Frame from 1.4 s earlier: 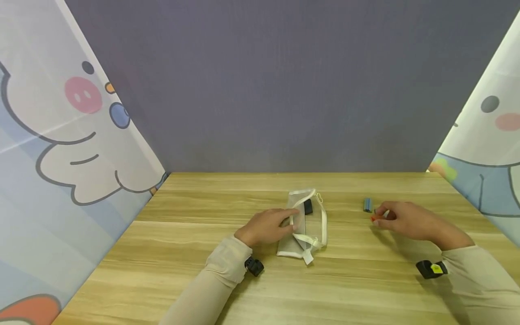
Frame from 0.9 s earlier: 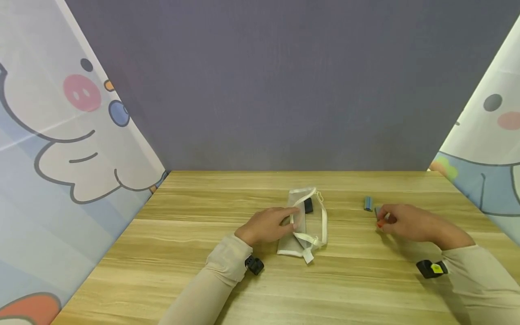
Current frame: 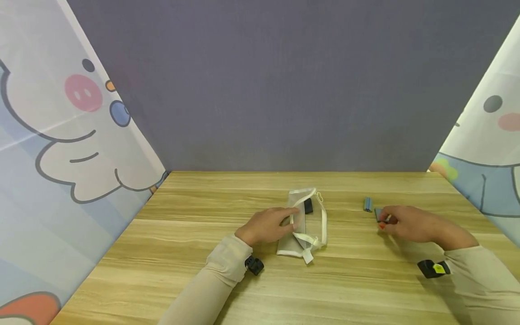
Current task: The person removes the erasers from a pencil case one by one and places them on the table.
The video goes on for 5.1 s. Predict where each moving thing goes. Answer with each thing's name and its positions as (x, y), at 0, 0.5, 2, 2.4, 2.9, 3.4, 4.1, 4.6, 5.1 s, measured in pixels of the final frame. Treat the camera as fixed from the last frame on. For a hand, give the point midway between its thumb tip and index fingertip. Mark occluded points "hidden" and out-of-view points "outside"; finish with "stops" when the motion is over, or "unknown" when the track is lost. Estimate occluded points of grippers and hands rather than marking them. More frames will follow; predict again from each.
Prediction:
right hand: (386, 232) (386, 229) (337, 219) (326, 225) (320, 218) (314, 212) stops

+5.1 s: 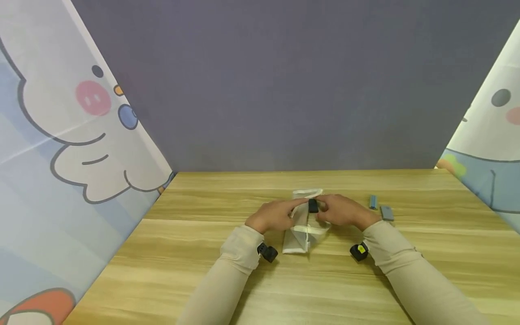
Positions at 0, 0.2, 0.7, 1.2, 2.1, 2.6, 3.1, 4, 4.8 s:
black eraser: (313, 206) (313, 206) (313, 205) (313, 206) (317, 212) stops
left hand: (304, 212) (307, 209) (314, 211) (312, 211) (317, 216) (317, 217) (317, 219) stops

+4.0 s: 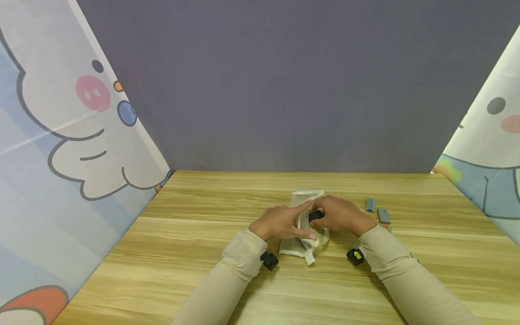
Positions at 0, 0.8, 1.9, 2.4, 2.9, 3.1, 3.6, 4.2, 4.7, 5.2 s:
black eraser: (316, 216) (316, 217) (317, 215) (316, 216) (317, 216) (317, 216) (318, 217) (324, 217) (330, 212) (339, 206)
left hand: (317, 221) (315, 222) (313, 212) (312, 212) (312, 214) stops
right hand: (313, 221) (313, 221) (312, 223) (314, 224) (315, 222) (314, 222) (316, 223) (323, 223) (330, 219) (338, 211)

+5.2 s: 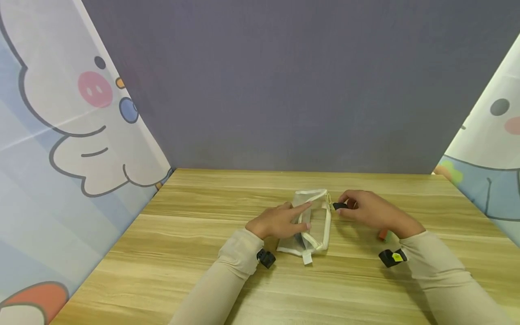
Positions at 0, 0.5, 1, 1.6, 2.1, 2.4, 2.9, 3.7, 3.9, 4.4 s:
white mesh pencil case: (307, 224) (307, 223) (309, 224) (310, 224) (311, 224) (314, 223) (314, 218) stops
black eraser: (340, 206) (344, 204) (350, 204) (355, 204) (355, 205) (357, 204) (360, 205) (362, 210) (363, 211) (364, 215)
left hand: (314, 216) (315, 218) (316, 222) (313, 221) (313, 220) (314, 218) (310, 213) (307, 217) (306, 218) (303, 215)
right hand: (340, 211) (345, 209) (351, 209) (355, 209) (356, 210) (358, 210) (362, 213) (365, 218) (365, 219) (367, 222)

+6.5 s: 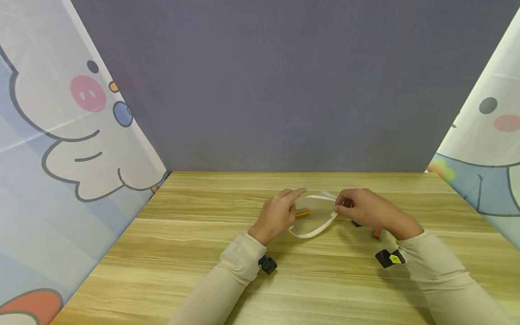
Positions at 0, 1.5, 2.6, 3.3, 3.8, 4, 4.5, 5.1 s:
right hand: (338, 212) (315, 223) (314, 221) (314, 223) (315, 224) stops

